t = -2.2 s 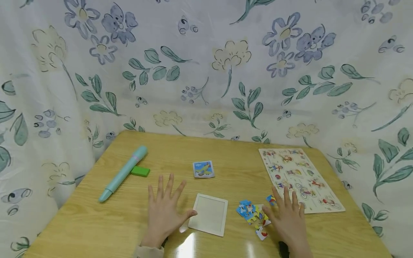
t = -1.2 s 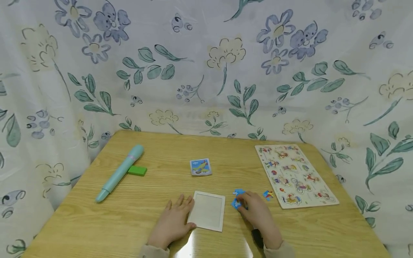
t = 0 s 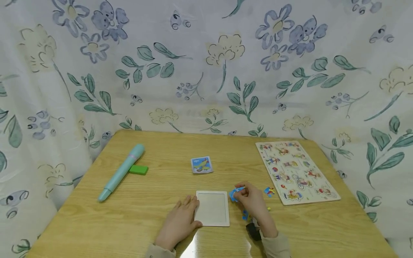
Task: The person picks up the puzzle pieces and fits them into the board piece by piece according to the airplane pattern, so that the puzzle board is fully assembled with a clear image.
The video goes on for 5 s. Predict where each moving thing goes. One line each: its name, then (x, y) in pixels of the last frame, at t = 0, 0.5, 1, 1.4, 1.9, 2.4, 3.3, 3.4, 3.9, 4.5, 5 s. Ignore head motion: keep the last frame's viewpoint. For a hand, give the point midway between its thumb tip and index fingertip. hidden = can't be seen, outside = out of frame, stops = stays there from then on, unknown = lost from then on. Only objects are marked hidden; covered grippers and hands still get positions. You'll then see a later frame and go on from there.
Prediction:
blue sky corner puzzle piece: (234, 196) (210, 201) (202, 199) stops
blue sky edge puzzle piece: (241, 189) (241, 189) (241, 189) (241, 189) (240, 190) (242, 191) (215, 195) (212, 197) (210, 198) stops
right hand: (229, 193) (205, 198) (198, 197) (205, 191) (239, 186) (239, 192) (213, 193) (211, 194) (208, 195) (210, 193) (261, 183)

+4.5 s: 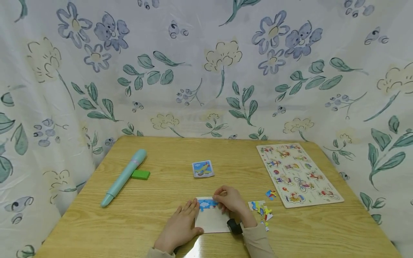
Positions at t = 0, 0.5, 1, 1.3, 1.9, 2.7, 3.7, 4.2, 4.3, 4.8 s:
blue puzzle piece with red airplane tail: (271, 194) (269, 194) (269, 193) (257, 193) (259, 194) (222, 203) stops
right hand: (211, 197) (262, 186) (265, 192) (252, 194) (251, 195) (218, 201) (215, 199) (235, 196) (240, 198) (246, 207)

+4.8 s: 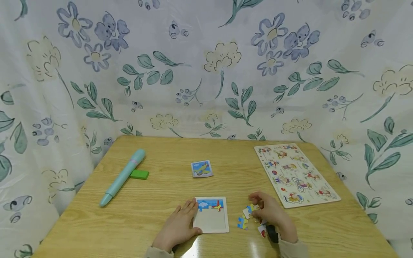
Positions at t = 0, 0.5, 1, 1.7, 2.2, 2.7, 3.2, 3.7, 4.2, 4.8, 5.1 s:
yellow fuselage puzzle piece: (250, 210) (240, 203) (214, 213) stops
yellow wingtip corner puzzle piece: hidden hidden (246, 205) (246, 205) (246, 205) (245, 206) (244, 203) (230, 207) (220, 224) stops
right hand: (245, 207) (236, 199) (211, 208) (207, 209) (207, 206) (237, 205) (239, 204) (223, 203) (216, 218) (216, 221) (220, 216)

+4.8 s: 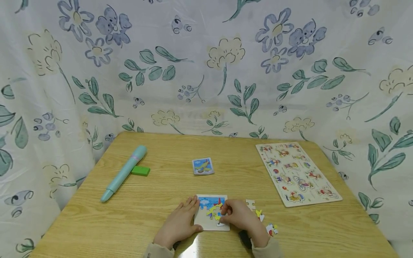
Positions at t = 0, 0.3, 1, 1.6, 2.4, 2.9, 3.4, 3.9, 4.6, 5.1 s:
blue, yellow and red edge puzzle piece: (250, 204) (250, 204) (250, 206) (248, 197) (236, 199) (218, 209) (219, 211) stops
blue and yellow edge puzzle piece: (243, 222) (243, 222) (243, 222) (243, 222) (243, 222) (243, 222) (243, 222) (243, 222) (245, 218) (243, 213)
right hand: (217, 219) (220, 214) (245, 204) (239, 199) (231, 196) (215, 208) (215, 209) (225, 198) (239, 214) (236, 210)

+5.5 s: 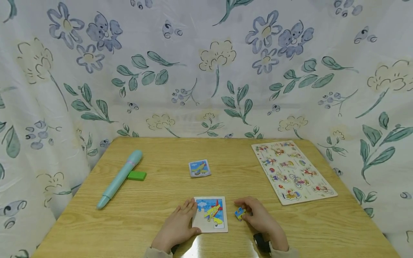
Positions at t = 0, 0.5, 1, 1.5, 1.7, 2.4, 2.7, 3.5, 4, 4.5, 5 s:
blue and yellow edge puzzle piece: (240, 213) (236, 203) (207, 213) (201, 212) stops
yellow, red and white puzzle piece: (245, 213) (245, 213) (245, 213) (245, 213) (245, 213) (241, 211) (240, 211) (239, 203) (212, 216) (208, 221) (209, 221)
right hand: (234, 210) (233, 202) (205, 207) (199, 211) (199, 212) (226, 198) (239, 206) (240, 205) (210, 212) (205, 219) (210, 211)

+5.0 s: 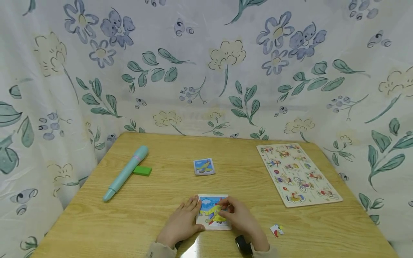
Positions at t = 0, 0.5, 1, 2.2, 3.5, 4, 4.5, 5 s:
white corner puzzle piece with red nose: hidden hidden (277, 231) (266, 230) (268, 231) (268, 227) (263, 222) (246, 201)
right hand: (214, 209) (248, 203) (275, 218) (265, 227) (263, 231) (265, 222) (260, 217) (240, 195)

